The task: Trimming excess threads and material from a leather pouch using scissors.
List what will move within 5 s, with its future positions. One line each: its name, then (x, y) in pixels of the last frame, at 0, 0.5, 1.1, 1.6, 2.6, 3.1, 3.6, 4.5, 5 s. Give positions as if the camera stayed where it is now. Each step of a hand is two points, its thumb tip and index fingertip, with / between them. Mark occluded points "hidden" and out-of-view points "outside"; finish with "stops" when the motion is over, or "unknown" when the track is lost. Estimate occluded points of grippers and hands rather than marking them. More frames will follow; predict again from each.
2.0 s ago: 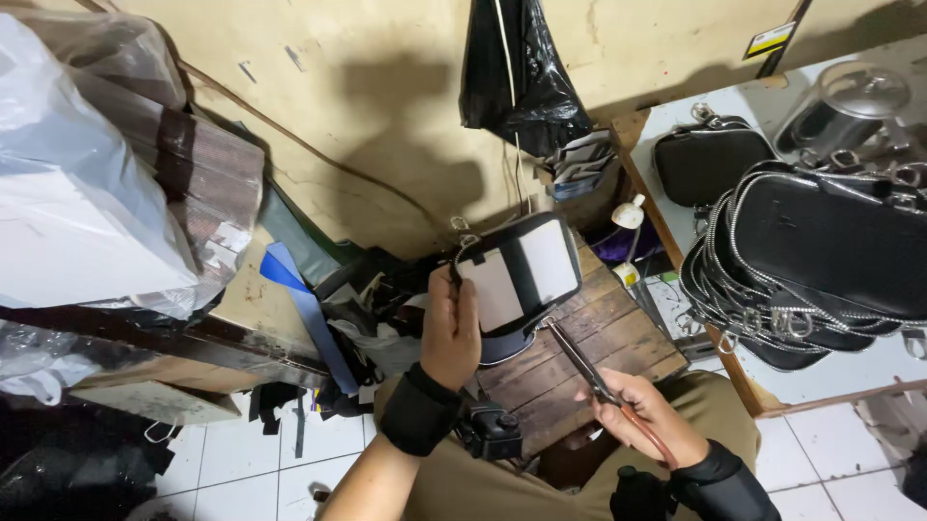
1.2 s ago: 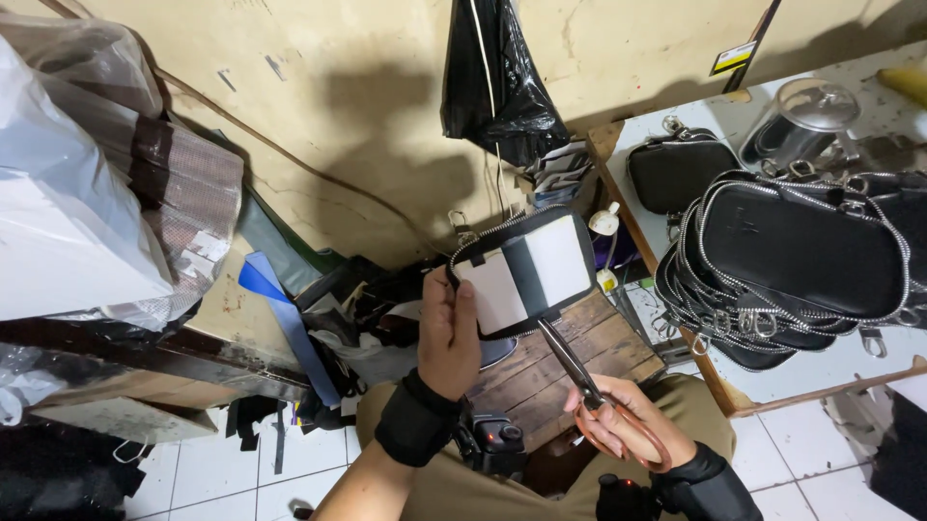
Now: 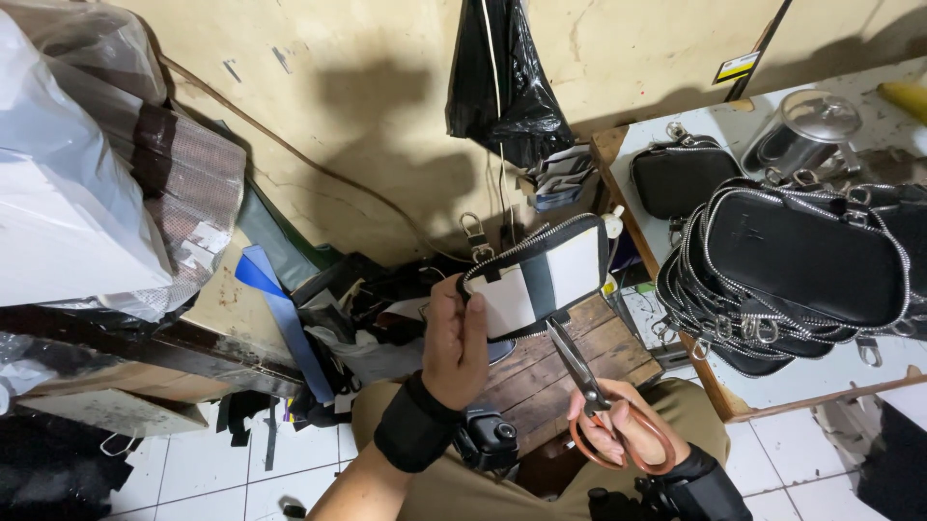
scissors with copper-colored handles: (597, 399) (594, 395) (627, 354) (618, 352) (585, 401) (585, 398) (625, 365) stops
large black leather zipper pouch: (535, 276) (529, 281) (546, 354) (535, 359) (549, 354) (554, 357) (549, 366) (796, 203) (795, 240)
small black leather zipper pouch: (492, 349) (492, 349) (492, 349) (492, 349) (492, 349) (492, 349) (492, 349) (492, 349) (475, 329)
left hand: (474, 305)/(478, 284) (467, 298)/(475, 288) (498, 324)/(488, 366) (513, 318)/(516, 327) (516, 317)/(522, 325) (518, 320)/(521, 330) (504, 324)/(512, 319) (716, 214)/(720, 176) (645, 224)/(616, 188)
right hand: (621, 410)/(570, 422) (590, 408)/(570, 410) (598, 356)/(603, 358) (600, 364)/(591, 356) (592, 414)/(561, 423) (585, 418)/(565, 419) (598, 365)/(603, 380) (613, 358)/(614, 383) (607, 361)/(601, 377)

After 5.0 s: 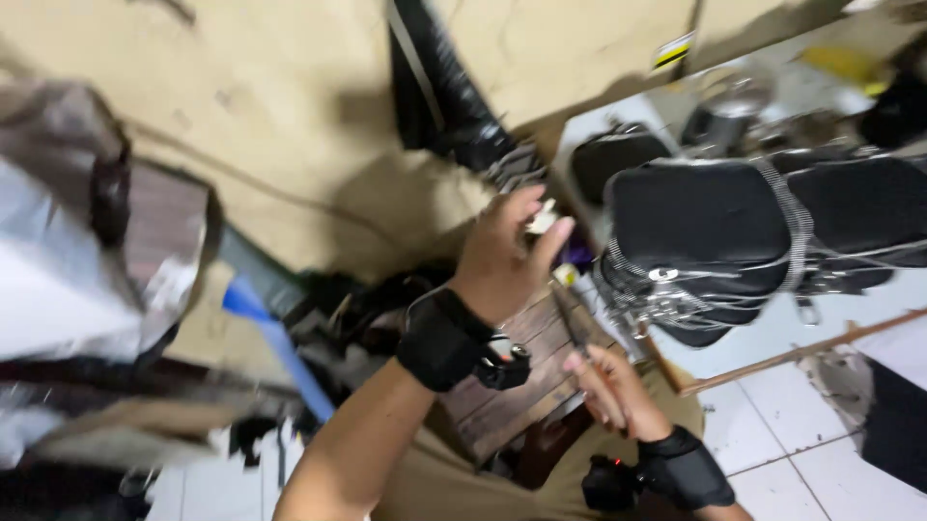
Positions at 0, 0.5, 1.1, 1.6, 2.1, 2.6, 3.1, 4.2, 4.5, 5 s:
scissors with copper-colored handles: (587, 356) (559, 361) (538, 380) (530, 386) (536, 386) (549, 370) (564, 346) (524, 389) (531, 389) (531, 386)
small black leather zipper pouch: (449, 331) (452, 333) (468, 318) (505, 346) (506, 348) (495, 345) (488, 350) stops
left hand: (564, 223)/(542, 191) (446, 353)/(423, 356) (439, 316)/(430, 329) (468, 328)/(459, 335) (473, 327)/(463, 339) (454, 316)/(456, 322) (458, 322)/(459, 340) (461, 315)/(444, 352) (461, 315)/(437, 352) (457, 315)/(434, 351)
right hand: (571, 356)/(569, 373) (546, 365)/(540, 381) (530, 390)/(517, 399) (530, 393)/(510, 410) (519, 396)/(517, 405) (536, 377)/(533, 375) (541, 354)/(551, 368) (513, 407)/(505, 405) (516, 405)/(514, 399) (516, 402)/(516, 402)

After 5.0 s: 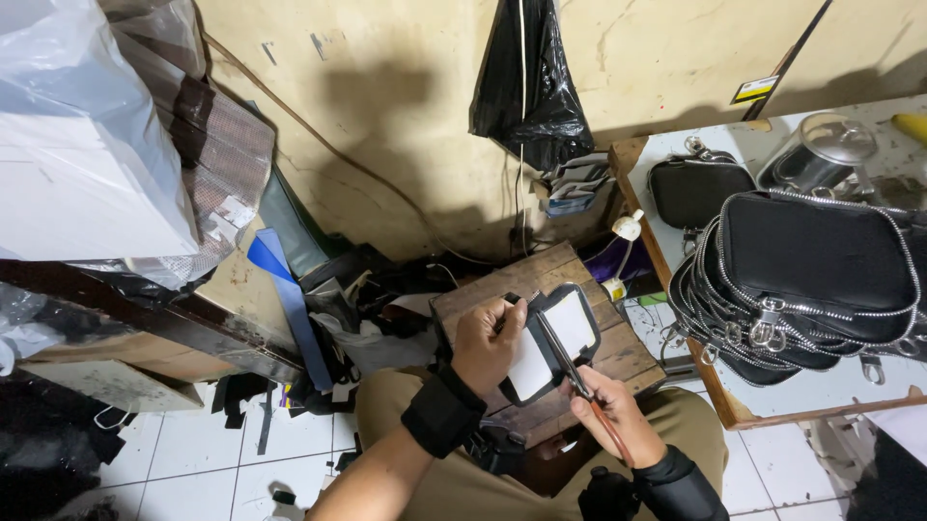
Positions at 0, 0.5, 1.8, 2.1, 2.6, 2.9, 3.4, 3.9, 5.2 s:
scissors with copper-colored handles: (582, 388) (581, 389) (535, 417) (538, 415) (538, 392) (578, 337) (566, 339) (552, 335) (552, 335)
small black leather zipper pouch: (549, 343) (549, 345) (515, 360) (509, 362) (493, 349) (484, 320) (506, 333) (534, 350) (528, 357)
left hand: (521, 304)/(493, 336) (520, 304)/(491, 337) (485, 317)/(458, 356) (477, 319)/(454, 359) (463, 304)/(439, 341) (458, 293)/(462, 312) (486, 306)/(487, 324) (507, 323)/(507, 339) (528, 342)/(520, 357)
right hand: (571, 401)/(561, 402) (568, 402)/(557, 400) (535, 422)/(531, 424) (535, 424)/(532, 409) (536, 389)/(539, 399) (569, 352)/(581, 332) (569, 349)/(581, 339) (566, 322)/(573, 295) (548, 354)/(550, 366)

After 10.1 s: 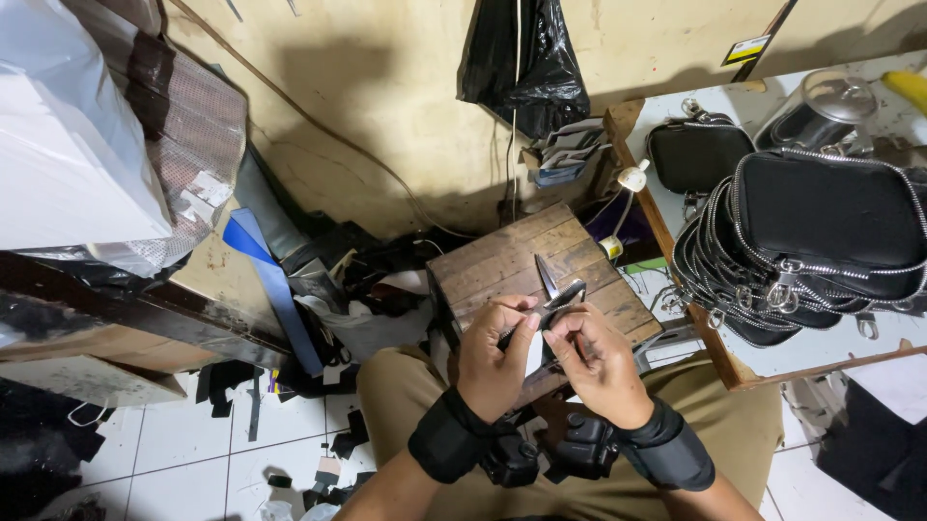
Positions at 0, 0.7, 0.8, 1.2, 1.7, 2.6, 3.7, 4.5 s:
left hand: (536, 315)/(530, 326) (528, 322)/(527, 332) (526, 320)/(520, 334) (521, 317)/(513, 338) (533, 323)/(510, 298) (534, 311)/(534, 319) (534, 320)/(532, 327) (539, 320)/(540, 325)
right hand: (548, 333)/(552, 335) (547, 338)/(546, 334) (555, 336)/(550, 331) (555, 337)/(552, 338) (577, 311)/(589, 283) (549, 330)/(549, 319) (553, 339)/(551, 318) (554, 330)/(551, 335)

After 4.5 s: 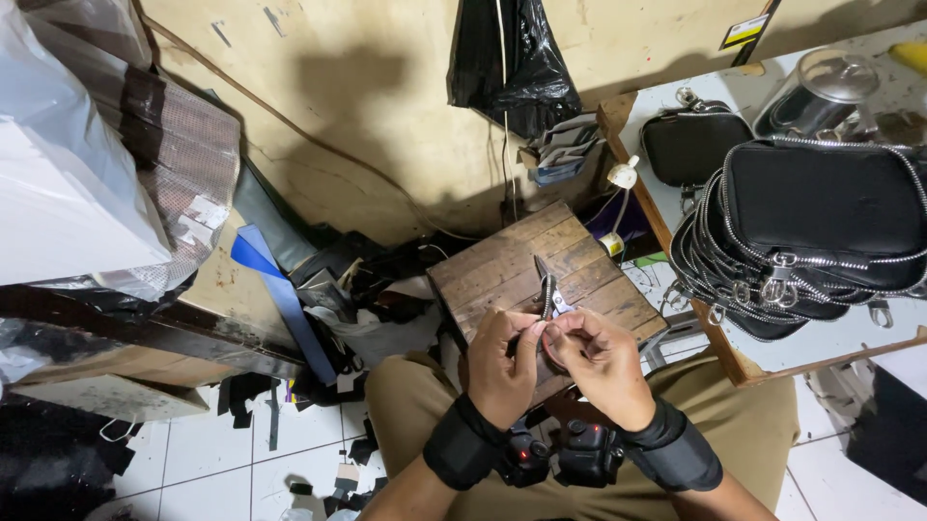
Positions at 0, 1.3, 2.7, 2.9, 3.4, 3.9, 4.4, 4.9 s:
small black leather zipper pouch: (545, 321) (510, 316) (537, 348) (538, 347) (531, 350) (528, 351) stops
left hand: (535, 325)/(537, 329) (455, 308)/(460, 308) (514, 327)/(504, 323) stops
right hand: (552, 333)/(549, 338) (531, 339)/(534, 304) (573, 323)/(571, 303) (579, 318)/(573, 320) (566, 324)/(564, 304) (569, 324)/(570, 306) (570, 324)/(567, 307) (567, 324)/(567, 316)

